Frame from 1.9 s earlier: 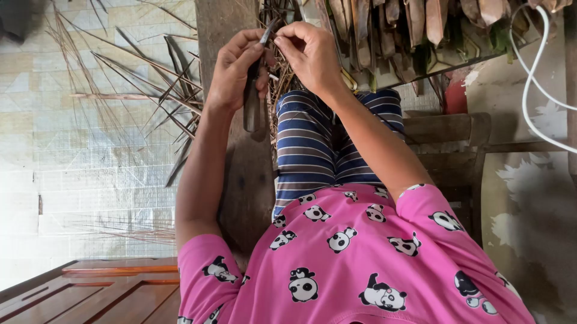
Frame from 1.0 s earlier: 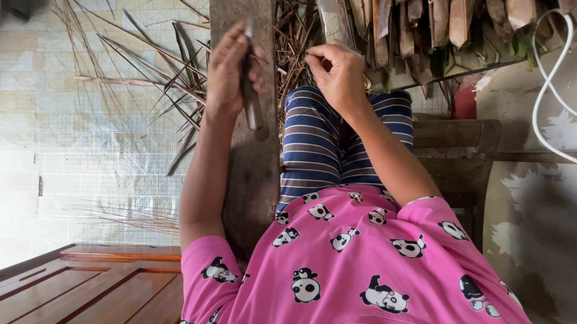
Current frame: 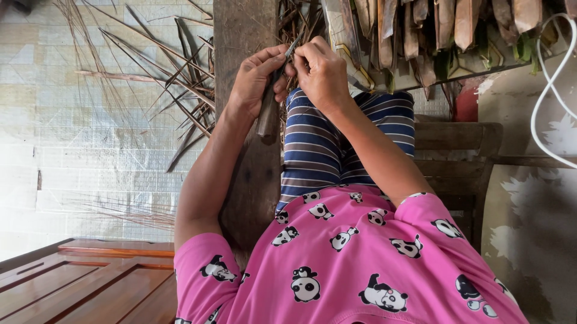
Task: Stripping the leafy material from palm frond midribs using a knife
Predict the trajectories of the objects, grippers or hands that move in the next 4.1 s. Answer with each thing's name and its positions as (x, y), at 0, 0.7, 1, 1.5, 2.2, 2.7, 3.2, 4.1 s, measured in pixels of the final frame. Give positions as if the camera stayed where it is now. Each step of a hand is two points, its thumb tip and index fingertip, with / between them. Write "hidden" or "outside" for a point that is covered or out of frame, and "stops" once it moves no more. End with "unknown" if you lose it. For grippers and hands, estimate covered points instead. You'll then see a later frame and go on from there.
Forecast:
small knife with dark handle: (273, 85) (241, 75) (228, 67) (278, 89) (259, 81) (225, 65) (272, 88) (274, 89)
thin palm frond midrib: (294, 54) (303, 76) (315, 85) (305, 61) (307, 69) (325, 82) (293, 59) (291, 61)
left hand: (284, 55)/(289, 51) (242, 42)/(246, 37) (226, 35)/(229, 24) (292, 65)/(297, 55) (266, 52)/(269, 47) (212, 36)/(208, 13) (282, 60)/(288, 53) (285, 63)/(290, 58)
right hand: (297, 53)/(300, 60) (308, 77)/(311, 83) (323, 87)/(324, 92) (307, 58)/(310, 63) (312, 69)/(314, 74) (330, 82)/(331, 85) (294, 60)/(296, 64) (292, 61)/(293, 64)

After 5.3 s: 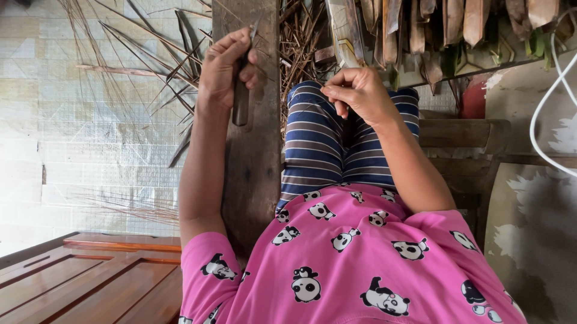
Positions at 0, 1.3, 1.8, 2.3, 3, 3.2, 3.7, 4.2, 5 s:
small knife with dark handle: (241, 72) (273, 86) (252, 76) (228, 60) (269, 83) (264, 82) (238, 70) (275, 87) (236, 70)
thin palm frond midrib: (318, 87) (301, 57) (312, 79) (325, 91) (298, 50) (302, 54) (317, 80) (302, 57) (318, 85)
left hand: (246, 40)/(249, 39) (288, 58)/(294, 53) (259, 45)/(263, 42) (221, 29)/(218, 9) (283, 55)/(288, 48) (276, 51)/(281, 45) (236, 36)/(240, 31) (290, 61)/(300, 49) (236, 35)/(236, 36)
right hand: (324, 92)/(325, 95) (304, 57)/(305, 60) (315, 80)/(315, 80) (329, 91)/(329, 94) (300, 52)/(303, 56) (303, 57)/(305, 58) (322, 79)/(323, 84) (302, 57)/(302, 62) (321, 86)/(322, 91)

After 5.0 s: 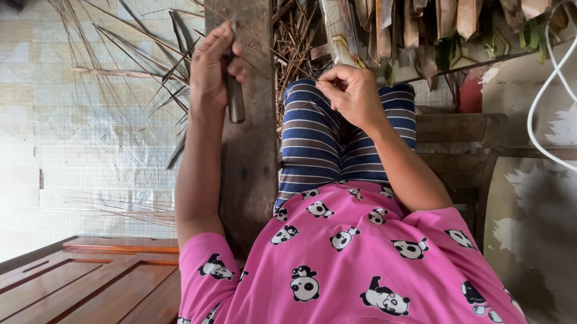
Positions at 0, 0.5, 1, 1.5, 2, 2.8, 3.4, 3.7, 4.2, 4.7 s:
small knife with dark handle: (231, 69) (269, 86) (258, 85) (240, 75) (245, 78) (262, 88) (241, 79) (222, 66) (273, 92) (253, 83)
thin palm frond midrib: (314, 83) (295, 59) (297, 67) (320, 90) (316, 85) (296, 68) (318, 96) (320, 99) (299, 66) (308, 83)
left hand: (230, 34)/(231, 35) (283, 62)/(292, 51) (274, 55)/(276, 54) (246, 40)/(247, 36) (252, 45)/(259, 34) (279, 62)/(283, 58) (250, 44)/(252, 41) (215, 30)/(214, 12) (291, 67)/(298, 63) (263, 53)/(269, 53)
right hand: (317, 84)/(318, 89) (295, 61)/(297, 66) (297, 71)/(299, 74) (326, 95)/(325, 97) (322, 89)/(320, 93) (299, 73)/(298, 74) (324, 100)/(320, 103) (328, 104)/(324, 107) (299, 68)/(300, 75) (312, 85)/(310, 90)

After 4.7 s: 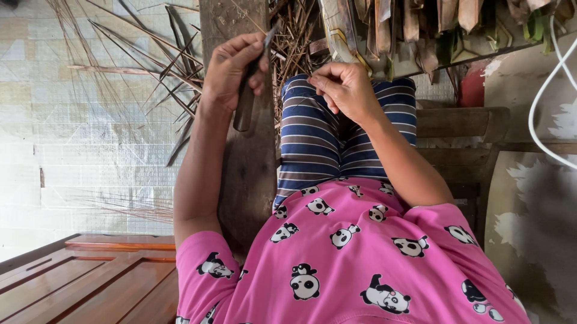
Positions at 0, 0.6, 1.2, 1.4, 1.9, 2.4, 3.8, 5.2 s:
small knife with dark handle: (250, 77) (254, 79) (261, 81) (256, 79) (212, 54) (268, 81) (268, 83) (265, 90)
thin palm frond midrib: (306, 77) (307, 61) (295, 61) (300, 68) (320, 87) (296, 52) (296, 57) (303, 63)
left hand: (259, 47)/(265, 47) (264, 46)/(275, 31) (277, 51)/(283, 47) (271, 48)/(276, 45) (194, 23)/(191, 1) (283, 52)/(288, 49) (283, 57)/(292, 46) (282, 64)/(296, 51)
right hand: (310, 79)/(308, 84) (309, 67)/(306, 73) (295, 61)/(295, 68) (303, 71)/(301, 74) (326, 90)/(325, 95) (300, 53)/(302, 55) (297, 60)/(298, 68) (306, 69)/(304, 74)

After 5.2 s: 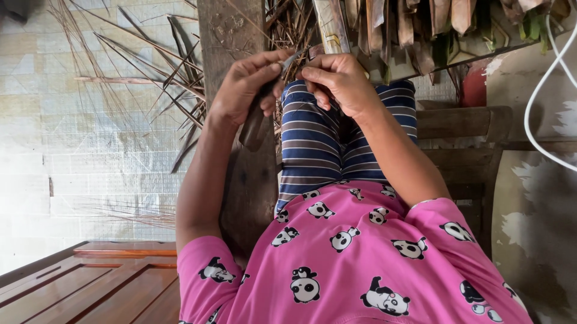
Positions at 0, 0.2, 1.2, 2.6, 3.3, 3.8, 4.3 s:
small knife with dark handle: (262, 95) (256, 94) (258, 88) (249, 85) (218, 73) (269, 91) (265, 91)
thin palm frond midrib: (298, 68) (296, 68) (291, 61) (293, 71) (310, 91) (292, 61) (292, 65)
left hand: (278, 70)/(291, 56) (268, 61)/(277, 57) (268, 59)/(276, 57) (258, 55)/(263, 54) (213, 34)/(218, 30) (283, 66)/(290, 55) (280, 63)/(285, 61)
right hand: (302, 73)/(300, 78) (299, 75)/(297, 79) (293, 64)/(292, 68) (295, 77)/(294, 80) (314, 94)/(311, 97) (294, 64)/(293, 72) (293, 67)/(291, 76)

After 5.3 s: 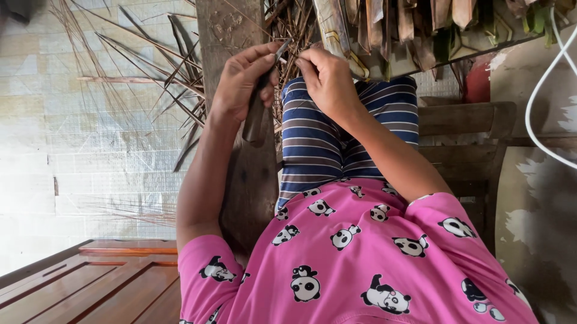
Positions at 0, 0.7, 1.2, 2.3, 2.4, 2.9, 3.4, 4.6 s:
small knife with dark handle: (261, 88) (243, 82) (220, 72) (254, 87) (251, 87) (230, 79) (251, 90) (224, 76)
thin palm frond midrib: (296, 58) (297, 70) (317, 88) (302, 70) (303, 73) (320, 89) (310, 64) (320, 87)
left hand: (273, 58)/(280, 51) (249, 49)/(253, 42) (209, 37)/(209, 21) (267, 56)/(270, 53) (262, 55)/(267, 51) (232, 45)/(235, 41) (260, 56)/(270, 44) (220, 39)/(222, 34)
right hand: (297, 61)/(297, 64) (299, 75)/(300, 74) (321, 92)/(322, 89) (305, 74)/(305, 72) (307, 76)/(307, 74) (327, 94)/(326, 91) (315, 74)/(315, 66) (324, 90)/(325, 87)

